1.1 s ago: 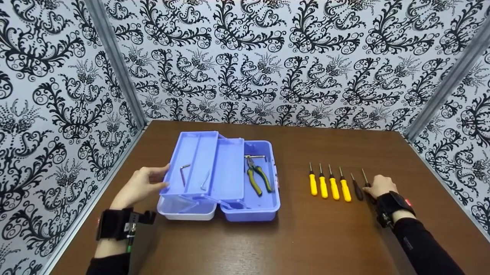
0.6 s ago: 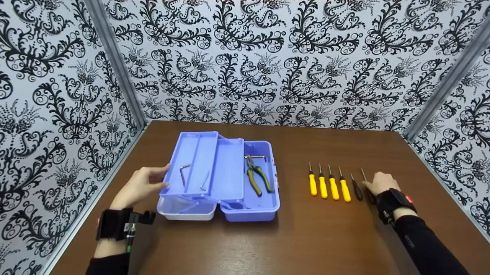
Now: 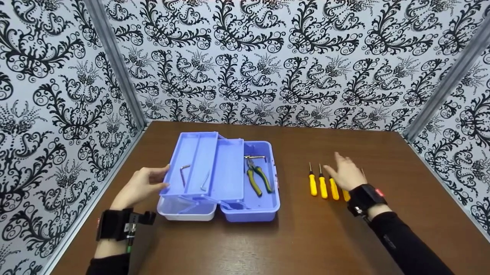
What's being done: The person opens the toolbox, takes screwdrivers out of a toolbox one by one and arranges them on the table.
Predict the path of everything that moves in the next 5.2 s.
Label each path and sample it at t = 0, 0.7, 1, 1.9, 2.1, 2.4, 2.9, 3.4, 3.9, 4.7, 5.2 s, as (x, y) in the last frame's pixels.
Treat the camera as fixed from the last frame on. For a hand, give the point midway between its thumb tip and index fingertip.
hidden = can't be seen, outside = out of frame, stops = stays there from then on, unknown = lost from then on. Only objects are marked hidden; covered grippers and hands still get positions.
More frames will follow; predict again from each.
purple toolbox with white lid and pink handle: (226, 179) (226, 179) (226, 179) (226, 179) (226, 180) (226, 179) (227, 176) (232, 173) (235, 173) (244, 174) (247, 173)
right hand: (333, 161) (286, 172) (278, 174) (273, 180) (273, 180) (273, 180) (274, 179) (278, 184) (278, 181) stops

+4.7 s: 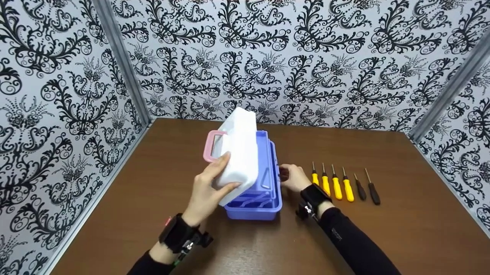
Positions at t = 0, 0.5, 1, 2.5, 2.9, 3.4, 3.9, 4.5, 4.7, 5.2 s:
left hand: (236, 172) (264, 185) (273, 194) (274, 195) (274, 195) (274, 195) (256, 182) (272, 189) (271, 189) (249, 186)
right hand: (278, 179) (282, 179) (286, 178) (281, 167) (281, 169) (280, 169) (290, 169) (303, 172) stops

